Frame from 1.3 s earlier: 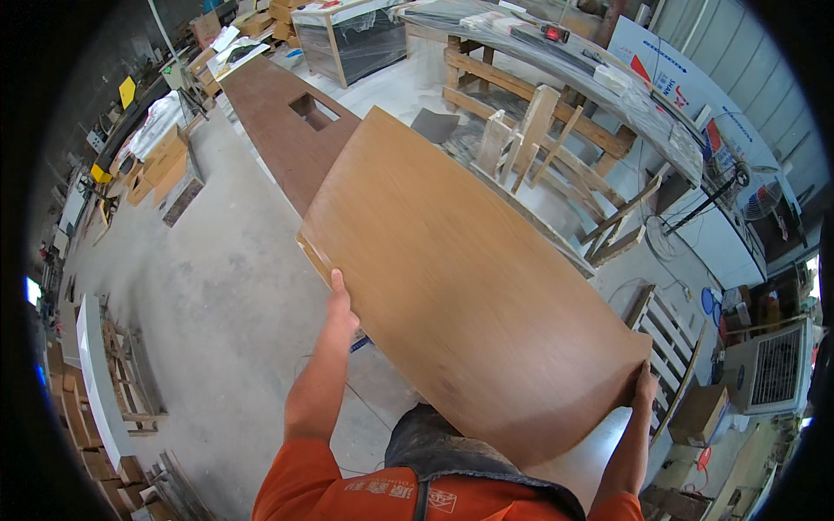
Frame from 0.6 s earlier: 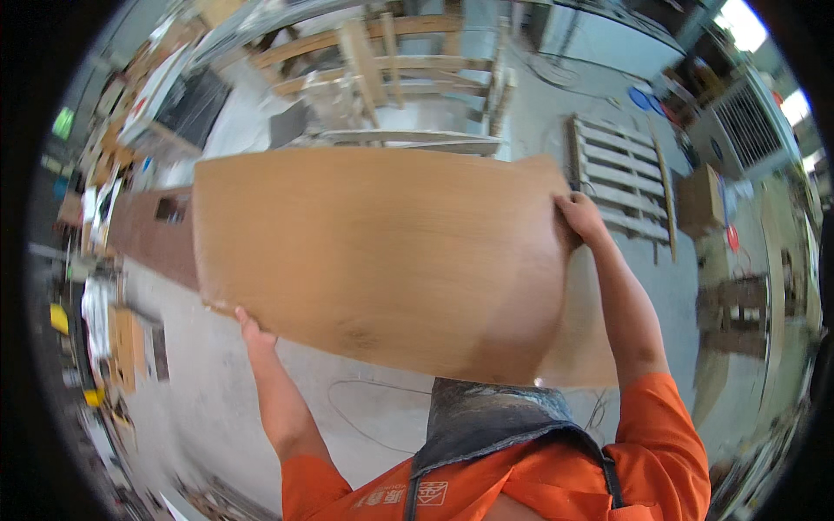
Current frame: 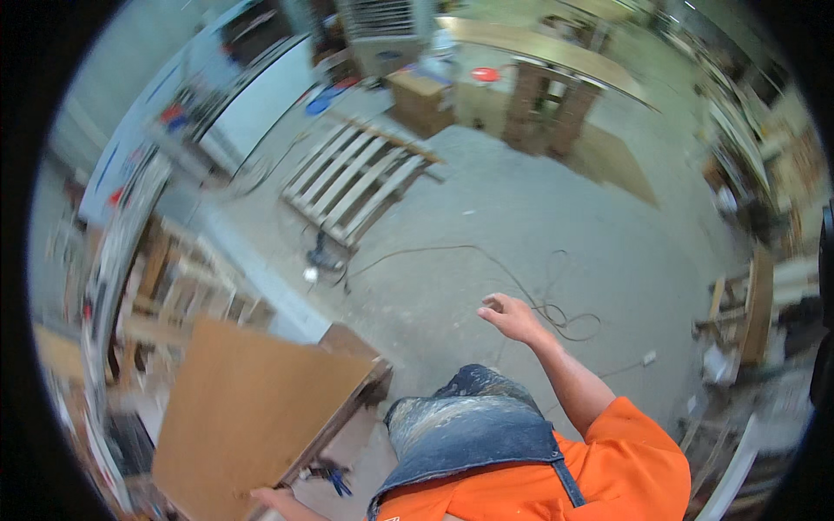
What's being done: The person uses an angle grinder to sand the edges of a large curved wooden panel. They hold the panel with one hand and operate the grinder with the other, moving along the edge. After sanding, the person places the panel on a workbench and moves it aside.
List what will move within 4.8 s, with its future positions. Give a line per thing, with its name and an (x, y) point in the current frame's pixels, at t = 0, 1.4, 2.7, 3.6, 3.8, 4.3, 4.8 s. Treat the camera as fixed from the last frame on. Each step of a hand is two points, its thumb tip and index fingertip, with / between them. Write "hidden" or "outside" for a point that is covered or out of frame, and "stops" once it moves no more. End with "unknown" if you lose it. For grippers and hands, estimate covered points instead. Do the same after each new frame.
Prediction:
left hand: (247, 487)/(258, 476) (599, 127)/(599, 136) (652, 73)/(652, 75) (589, 29)/(586, 33) (584, 25)/(579, 32) (565, 24)/(562, 35) (567, 24)/(566, 35)
right hand: (482, 308)/(489, 299) (689, 225)/(685, 230) (692, 107)/(691, 109) (649, 54)/(645, 57) (633, 38)/(630, 44) (620, 30)/(619, 36) (621, 33)/(617, 36)

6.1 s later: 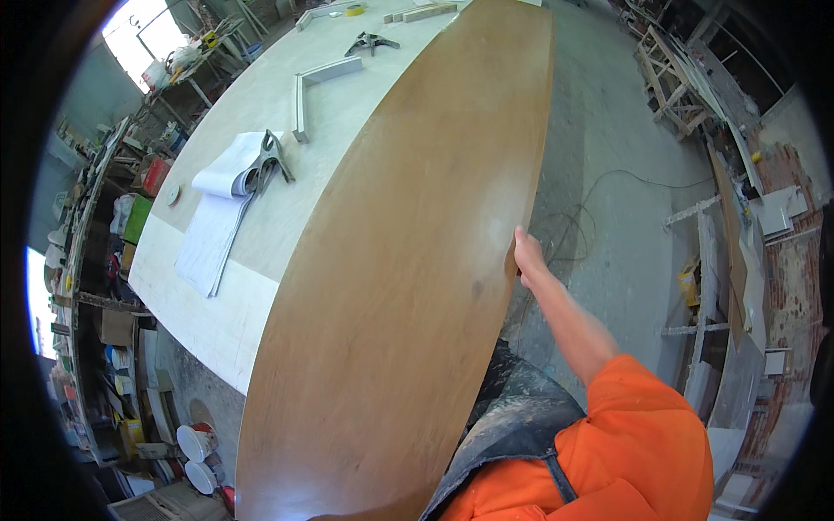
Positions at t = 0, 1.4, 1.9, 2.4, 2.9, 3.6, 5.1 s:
long brown wooden panel: (417, 260) (415, 128) (415, 128) (415, 128) (415, 128) (449, 163) (479, 90)
left hand: outside/(302, 516) (317, 403)/(299, 416) (472, 153)/(454, 146) (520, 79)/(509, 70) (529, 106)/(531, 117) (538, 85)/(529, 97) (592, 65)/(571, 66)
right hand: (519, 226)/(512, 238) (507, 237)/(497, 247) (586, 158)/(581, 163) (599, 96)/(596, 100) (548, 20)/(546, 22) (484, 2)/(485, 7) outside

